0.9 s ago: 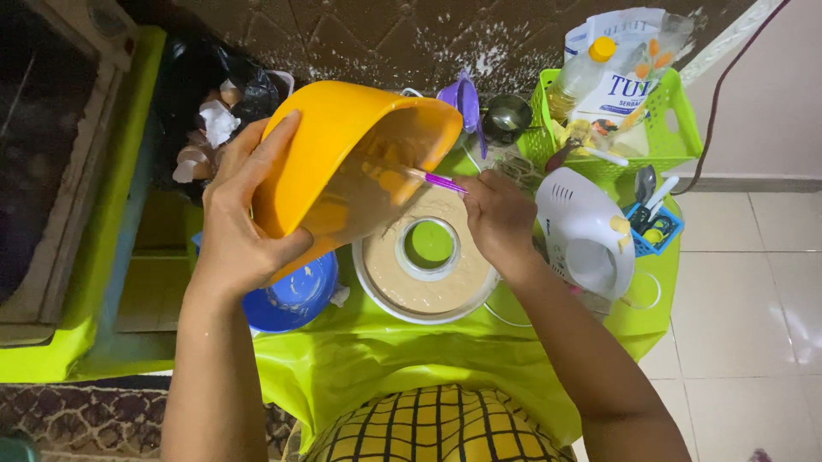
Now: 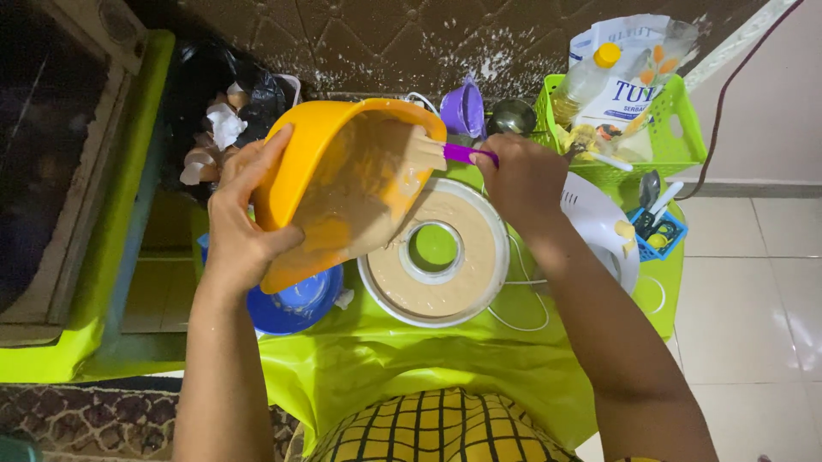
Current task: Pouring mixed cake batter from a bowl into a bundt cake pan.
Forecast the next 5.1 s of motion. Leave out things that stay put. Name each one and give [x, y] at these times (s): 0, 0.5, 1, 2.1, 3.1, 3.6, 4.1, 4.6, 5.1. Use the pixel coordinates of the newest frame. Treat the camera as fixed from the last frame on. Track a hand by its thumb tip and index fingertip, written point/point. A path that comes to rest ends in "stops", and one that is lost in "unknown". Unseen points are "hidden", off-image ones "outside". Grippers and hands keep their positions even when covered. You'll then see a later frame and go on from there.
spatula with purple handle: [450, 153] [438, 133] [401, 123] [341, 193] [345, 190] [355, 186] [395, 167] [410, 159] [394, 149]
left hand: [301, 234]/[289, 130] [305, 232]/[291, 131] [303, 234]/[294, 135] [278, 237]/[279, 136] [298, 241]/[287, 130] [293, 243]/[285, 137] [288, 245]/[279, 140] [287, 246]/[283, 144] [275, 244]/[288, 172]
right hand: [479, 160]/[488, 162] [466, 141]/[482, 138] [435, 126]/[444, 128] [376, 189]/[378, 187] [355, 180]/[379, 189] [369, 178]/[381, 191] [421, 168]/[419, 168] [434, 140]/[418, 123] [420, 137]/[426, 133]

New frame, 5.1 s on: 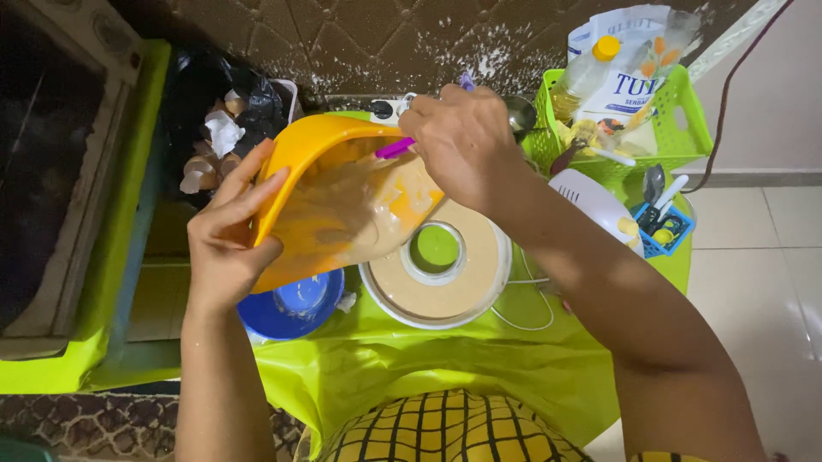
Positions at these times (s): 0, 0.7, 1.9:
orange plastic mixing bowl: [340, 195] [342, 187] [347, 224]
spatula with purple handle: [390, 151] [442, 152] [436, 239]
left hand: [274, 249]/[285, 177] [283, 238]/[283, 175] [287, 316]/[292, 249]
right hand: [416, 139]/[422, 135] [486, 163]/[479, 166] [478, 252]/[468, 240]

